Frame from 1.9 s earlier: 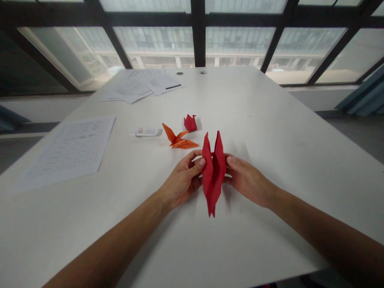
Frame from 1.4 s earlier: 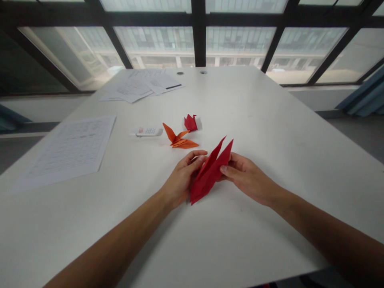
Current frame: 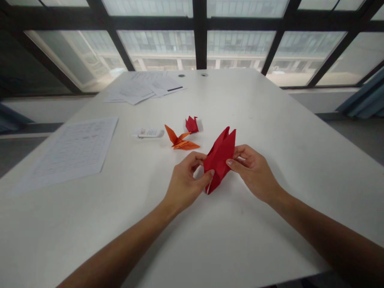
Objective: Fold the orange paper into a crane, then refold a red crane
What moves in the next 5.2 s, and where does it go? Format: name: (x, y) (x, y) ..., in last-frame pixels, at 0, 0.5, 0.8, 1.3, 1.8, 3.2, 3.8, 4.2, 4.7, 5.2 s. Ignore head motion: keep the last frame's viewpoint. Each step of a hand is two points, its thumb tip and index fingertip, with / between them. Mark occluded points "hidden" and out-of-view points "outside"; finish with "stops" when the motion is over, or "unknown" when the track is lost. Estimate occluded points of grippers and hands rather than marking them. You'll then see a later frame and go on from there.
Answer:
large red origami paper: (219, 159) (220, 159) (218, 165) (218, 164) (220, 162) (221, 163) (217, 164) (215, 164) (215, 169) (219, 165)
left hand: (213, 171)/(211, 162) (214, 172)/(212, 165) (214, 164)/(212, 163) (213, 167)/(210, 153) (215, 174)/(219, 162) (211, 163)/(206, 147) (207, 164)/(210, 149) (206, 163)/(208, 153) (208, 162)/(208, 159) (212, 164)/(209, 166)
right hand: (227, 160)/(229, 156) (227, 161)/(227, 155) (227, 160)/(229, 153) (220, 167)/(223, 152) (221, 176)/(221, 142) (227, 159)/(227, 161) (228, 163)/(219, 149) (225, 164)/(223, 160) (223, 170)/(218, 166) (226, 166)/(224, 147)

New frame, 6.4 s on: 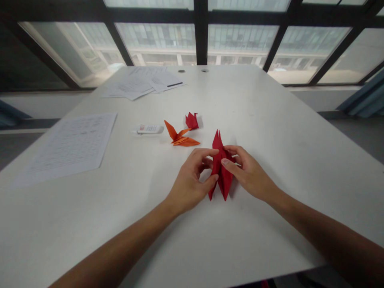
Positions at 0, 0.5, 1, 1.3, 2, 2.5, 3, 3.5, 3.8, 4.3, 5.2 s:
large red origami paper: (220, 166) (221, 166) (221, 163) (220, 161) (223, 164) (226, 167) (225, 168) (222, 169) (222, 170) (223, 166) (213, 164)
left hand: (217, 177)/(218, 153) (211, 171)/(223, 159) (218, 173)/(217, 168) (213, 163)/(213, 166) (211, 169)/(220, 157) (215, 178)/(225, 166) (215, 178)/(224, 171) (212, 170)/(223, 162) (208, 172)/(223, 166) (211, 174)/(216, 174) (201, 164)/(202, 147)
right hand: (223, 159)/(221, 149) (226, 169)/(221, 148) (227, 165)/(225, 157) (232, 160)/(229, 163) (236, 155)/(233, 152) (239, 157)/(231, 150) (238, 158)/(230, 150) (233, 165)/(224, 158) (235, 163)/(226, 155) (237, 158)/(230, 151) (225, 171)/(220, 156)

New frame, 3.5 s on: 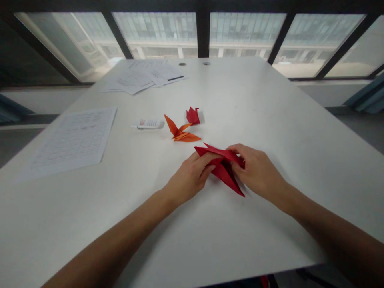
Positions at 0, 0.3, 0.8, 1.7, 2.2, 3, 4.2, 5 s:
large red origami paper: (223, 166) (224, 166) (224, 162) (214, 160) (216, 160) (216, 157) (233, 140) (218, 165)
left hand: (214, 166)/(225, 158) (210, 168)/(224, 162) (212, 170)/(217, 170) (202, 159)/(203, 142) (198, 155)/(202, 143) (195, 155)/(208, 152) (194, 154)/(192, 132) (198, 151)/(195, 147)
right hand: (235, 161)/(225, 154) (237, 159)/(227, 151) (239, 154)/(232, 147) (226, 167)/(222, 152) (234, 157)/(228, 147) (236, 152)/(226, 150) (247, 152)/(241, 156) (239, 152)/(239, 149)

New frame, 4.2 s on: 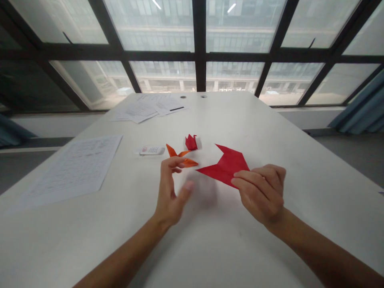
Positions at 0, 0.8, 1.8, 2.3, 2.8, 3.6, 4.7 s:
large red origami paper: (227, 167) (214, 191) (216, 190) (218, 198) (217, 192) (214, 191) (219, 189)
left hand: (192, 181)/(191, 161) (196, 177)/(194, 174) (202, 176)/(195, 173) (213, 187)/(205, 179) (210, 182)/(203, 171) (208, 180)/(203, 171) (206, 184)/(204, 174)
right hand: (240, 178)/(234, 183) (234, 177)/(233, 175) (229, 190)/(227, 192) (219, 197)/(215, 184) (225, 183)/(223, 174) (223, 197)/(216, 179) (230, 179)/(228, 176)

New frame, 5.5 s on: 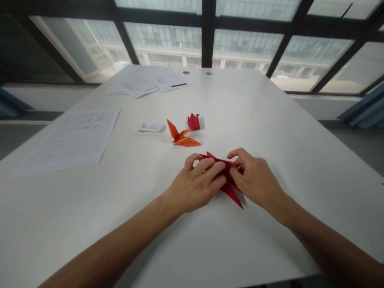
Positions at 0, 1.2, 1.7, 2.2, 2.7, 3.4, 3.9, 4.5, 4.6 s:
large red origami paper: (227, 176) (223, 166) (222, 157) (224, 150) (233, 139) (224, 140) (225, 150) (220, 151) (222, 153)
left hand: (216, 180)/(222, 184) (209, 167)/(205, 153) (204, 158)/(203, 147) (191, 148)/(192, 143) (223, 183)/(204, 140) (196, 150)/(192, 140) (204, 154)/(195, 141) (199, 157)/(192, 135) (201, 158)/(194, 136)
right hand: (234, 167)/(228, 160) (245, 161)/(233, 153) (238, 160)/(236, 146) (255, 150)/(247, 143) (236, 151)/(238, 147) (230, 160)/(232, 152) (222, 169)/(229, 148) (233, 160)/(233, 159) (235, 159)/(238, 159)

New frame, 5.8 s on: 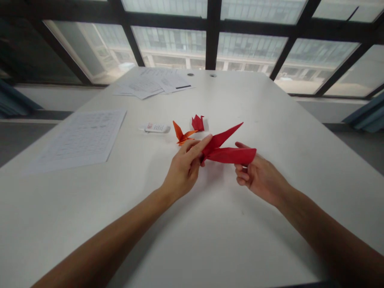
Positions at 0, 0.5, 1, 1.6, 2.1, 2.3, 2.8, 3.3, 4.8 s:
large red origami paper: (223, 150) (223, 154) (219, 157) (213, 152) (211, 167) (210, 171) (216, 169) stops
orange paper crane: (184, 138) (184, 138) (184, 138) (184, 138) (184, 138) (184, 138) (184, 138) (184, 138) (180, 124)
left hand: (201, 155)/(211, 135) (204, 158)/(209, 142) (195, 153)/(198, 151) (189, 149)/(195, 142) (198, 157)/(197, 141) (195, 154)/(191, 136) (217, 176)/(219, 157) (222, 176)/(222, 154) (173, 127)/(182, 122)
right hand: (238, 158)/(234, 152) (238, 170)/(234, 169) (240, 168)/(237, 166) (240, 160)/(233, 156) (233, 190)/(214, 191) (228, 194)/(220, 194) (213, 200)/(210, 176) (209, 203)/(208, 176) (209, 200)/(202, 180)

